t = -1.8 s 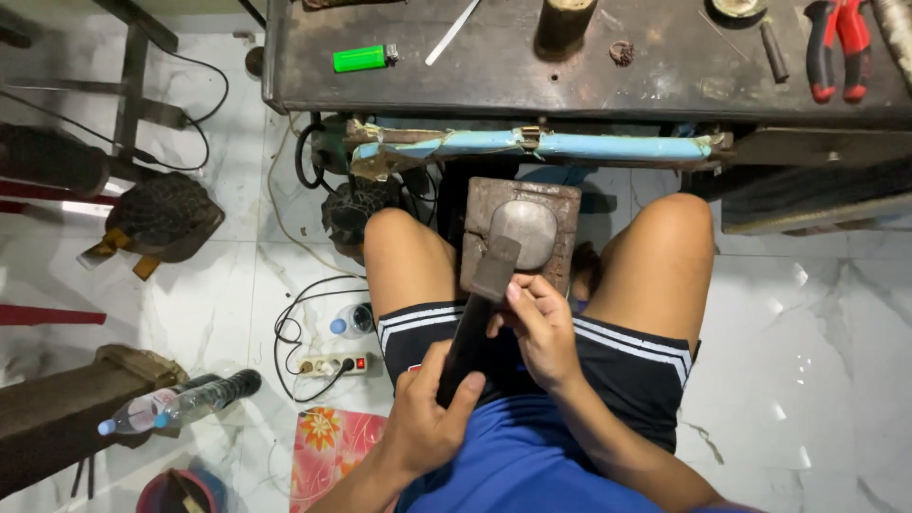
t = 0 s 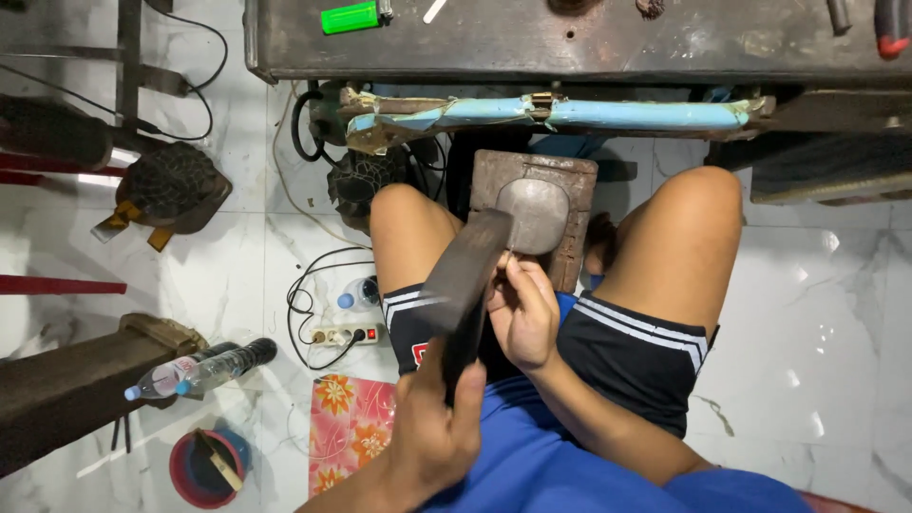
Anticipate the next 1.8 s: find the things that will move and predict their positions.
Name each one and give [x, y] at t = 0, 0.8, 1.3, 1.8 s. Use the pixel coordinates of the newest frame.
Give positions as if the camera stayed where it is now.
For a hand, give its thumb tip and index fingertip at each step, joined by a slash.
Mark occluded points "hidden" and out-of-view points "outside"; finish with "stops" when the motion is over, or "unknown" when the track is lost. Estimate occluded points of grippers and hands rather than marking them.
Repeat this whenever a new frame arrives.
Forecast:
steel hammer with black handle: [460, 306] [444, 384] [483, 316] [484, 292]
left hand: [476, 370]/[465, 358] [483, 422]/[480, 382] [469, 372]/[464, 378] [487, 367]/[473, 344]

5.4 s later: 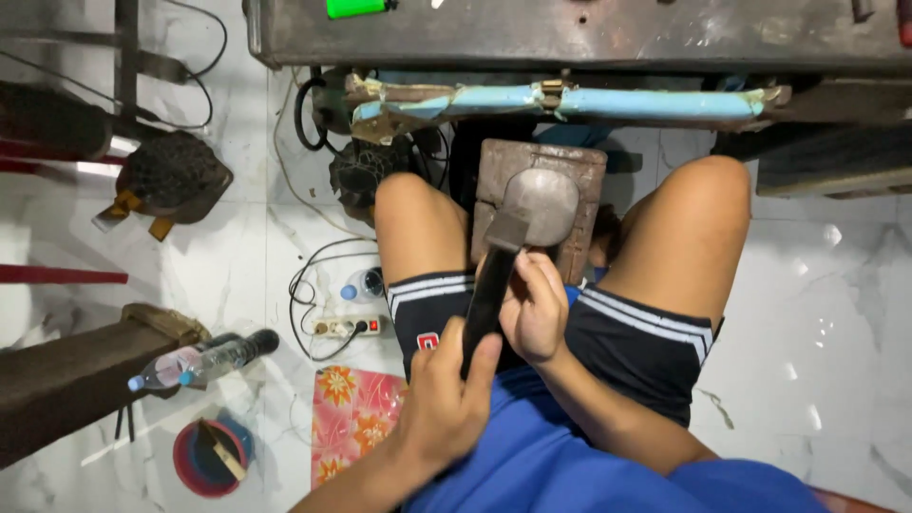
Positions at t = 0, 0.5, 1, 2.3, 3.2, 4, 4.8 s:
steel hammer with black handle: [496, 274] [471, 335] [497, 285] [484, 302] [474, 295] [481, 296] [487, 285]
left hand: [492, 344]/[476, 345] [473, 387]/[476, 371] [492, 355]/[484, 350] [489, 366]/[482, 367] [485, 353]/[475, 338] [486, 356]/[477, 347] [485, 360]/[473, 374]

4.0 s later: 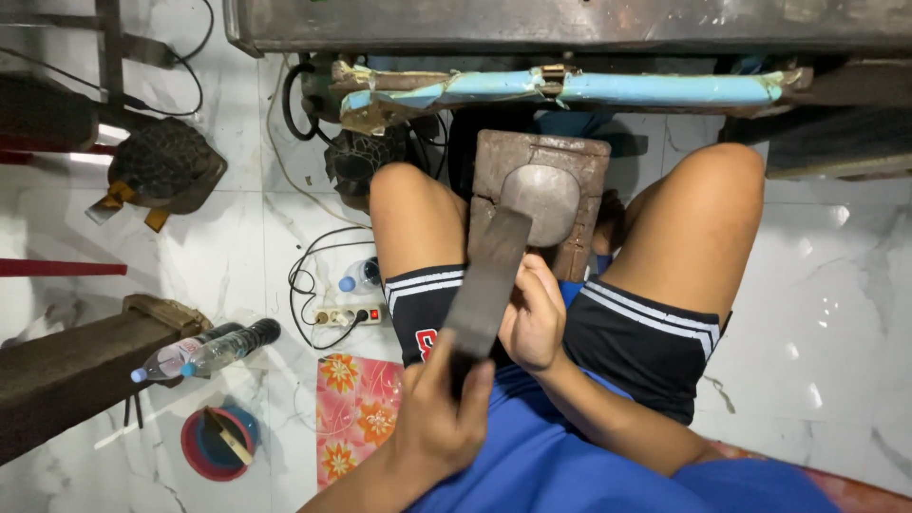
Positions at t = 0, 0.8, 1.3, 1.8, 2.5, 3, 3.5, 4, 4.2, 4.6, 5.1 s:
steel hammer with black handle: [483, 301] [489, 289] [460, 362] [505, 275] [501, 270] [487, 270] [472, 279] stops
left hand: [487, 364]/[478, 353] [487, 367]/[474, 380] [438, 393]/[482, 388] [494, 355]/[478, 363] [492, 351]/[476, 360] [476, 336]/[464, 348] [469, 315]/[470, 304] [469, 317]/[468, 308] [469, 317]/[468, 313] stops
right hand: [516, 269]/[507, 266] [522, 264]/[511, 269] [521, 265]/[506, 263] [515, 267]/[502, 276] [523, 260]/[506, 261] [528, 254]/[515, 265] [533, 252]/[520, 271] [539, 252]/[522, 263] [540, 253]/[523, 263] [545, 253]/[524, 265] [545, 258]/[575, 230]

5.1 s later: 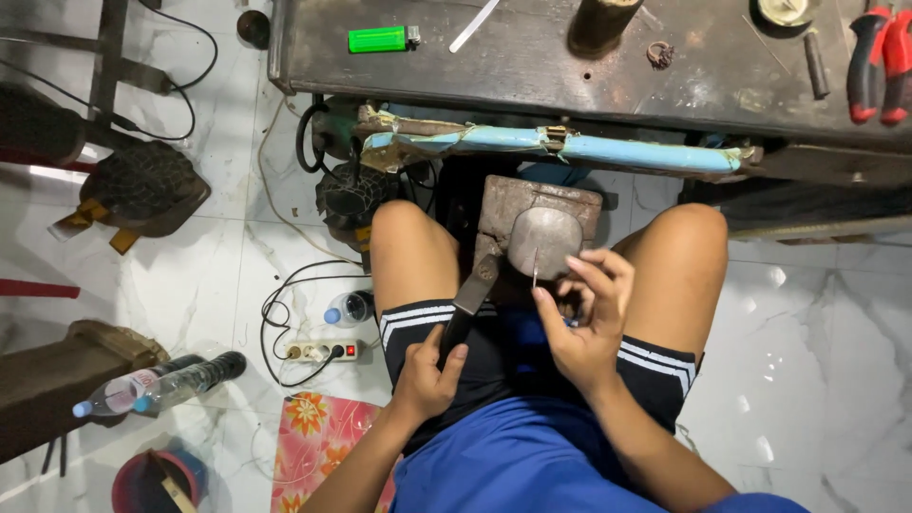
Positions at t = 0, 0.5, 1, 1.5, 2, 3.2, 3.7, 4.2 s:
steel hammer with black handle: [466, 309] [464, 294] [501, 317] [497, 317] [493, 319] [489, 317] [432, 421] [460, 433]
left hand: [463, 346]/[457, 349] [458, 354]/[442, 378] [485, 378]/[467, 392] [489, 369]/[476, 376] [491, 368]/[475, 378] [492, 396]/[482, 377] [479, 446]/[470, 448] [498, 435]/[484, 427]
right hand: [540, 289]/[570, 264] [532, 309]/[526, 301] [520, 290]/[520, 286] [519, 298]/[517, 290] [521, 295]/[515, 287] [526, 286]/[520, 283] stops

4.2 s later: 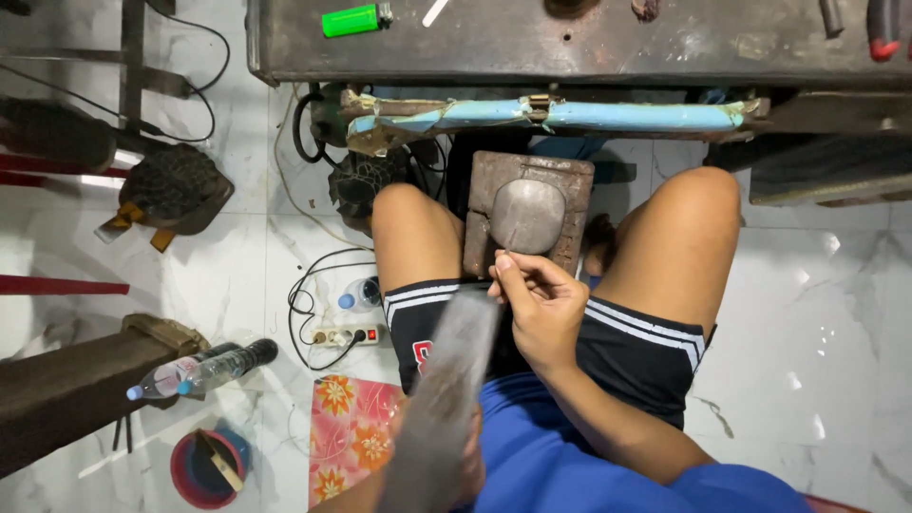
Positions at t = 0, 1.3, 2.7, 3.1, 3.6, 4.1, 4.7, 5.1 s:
steel hammer with black handle: [439, 406] [487, 283] [485, 279] [479, 281] [460, 333] [481, 283] [491, 286] [483, 283]
left hand: [477, 408]/[463, 400] [481, 357]/[469, 372] [481, 351]/[470, 366] [475, 353]/[464, 360] [475, 384]/[465, 366] [477, 354]/[463, 373] [479, 358]/[465, 373] [477, 349]/[466, 364]

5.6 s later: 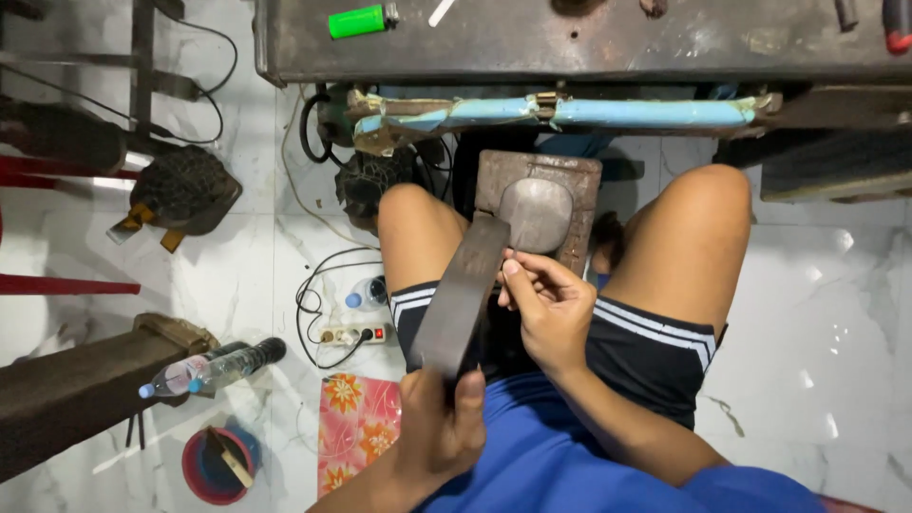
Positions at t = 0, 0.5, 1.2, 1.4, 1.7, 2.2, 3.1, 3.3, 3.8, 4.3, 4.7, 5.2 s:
steel hammer with black handle: [457, 316] [492, 299] [495, 286] [467, 329] [482, 306] [475, 328] [480, 296] [485, 281] [464, 293] [472, 299] [496, 285] [495, 291]
left hand: [477, 374]/[474, 357] [484, 362]/[477, 365] [486, 355]/[473, 370] [481, 387]/[475, 377] [481, 373]/[473, 377] [480, 378]/[470, 387] [477, 360]/[471, 366] [474, 349]/[464, 367] [467, 332]/[465, 328] [464, 356]/[460, 345] [483, 348]/[469, 361] [484, 355]/[475, 365]

